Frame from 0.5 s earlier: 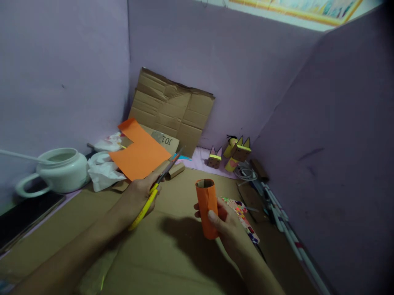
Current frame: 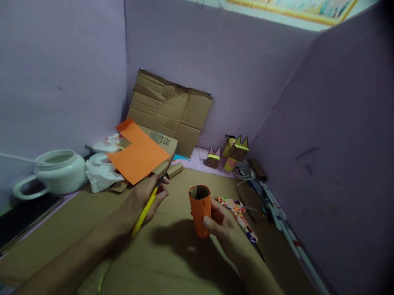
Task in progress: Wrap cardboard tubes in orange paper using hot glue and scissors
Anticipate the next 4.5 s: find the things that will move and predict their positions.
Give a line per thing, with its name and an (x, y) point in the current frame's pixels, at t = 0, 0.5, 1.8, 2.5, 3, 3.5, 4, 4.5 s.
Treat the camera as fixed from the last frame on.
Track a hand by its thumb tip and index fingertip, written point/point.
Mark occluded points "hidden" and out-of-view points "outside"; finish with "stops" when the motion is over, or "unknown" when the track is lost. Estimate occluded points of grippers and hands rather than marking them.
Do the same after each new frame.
scissors with yellow and red handles: (157, 186) (167, 203) (167, 197) (166, 198) (167, 196) (165, 194) (167, 196) (176, 213)
cardboard tube wrapped in orange paper: (201, 211) (192, 217) (214, 202) (206, 207) (205, 205) (207, 206) (207, 207) (223, 197)
left hand: (164, 191)/(166, 184) (177, 216)/(177, 203) (179, 208)/(176, 198) (185, 217)/(176, 200) (183, 209)/(178, 202) (175, 200)/(173, 196) (175, 201)/(177, 196) (172, 220)/(181, 212)
right hand: (204, 218)/(194, 204) (187, 230)/(186, 205) (219, 199)/(219, 195) (206, 207)/(207, 203) (208, 209)/(205, 191) (213, 207)/(207, 194) (215, 203)/(206, 197) (224, 199)/(223, 189)

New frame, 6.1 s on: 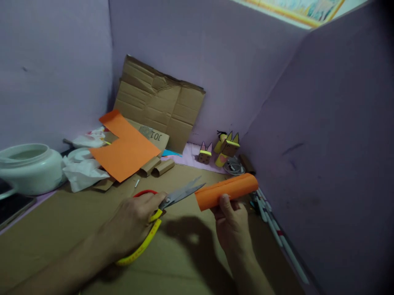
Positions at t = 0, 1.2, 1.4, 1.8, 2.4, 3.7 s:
cardboard tube wrapped in orange paper: (227, 192) (224, 195) (224, 195) (224, 195) (216, 198) (217, 198)
right hand: (224, 192)/(221, 189) (214, 199)/(215, 195) (214, 200)/(215, 195) (214, 200)/(215, 193) (208, 203)/(210, 193) (206, 205)/(211, 198)

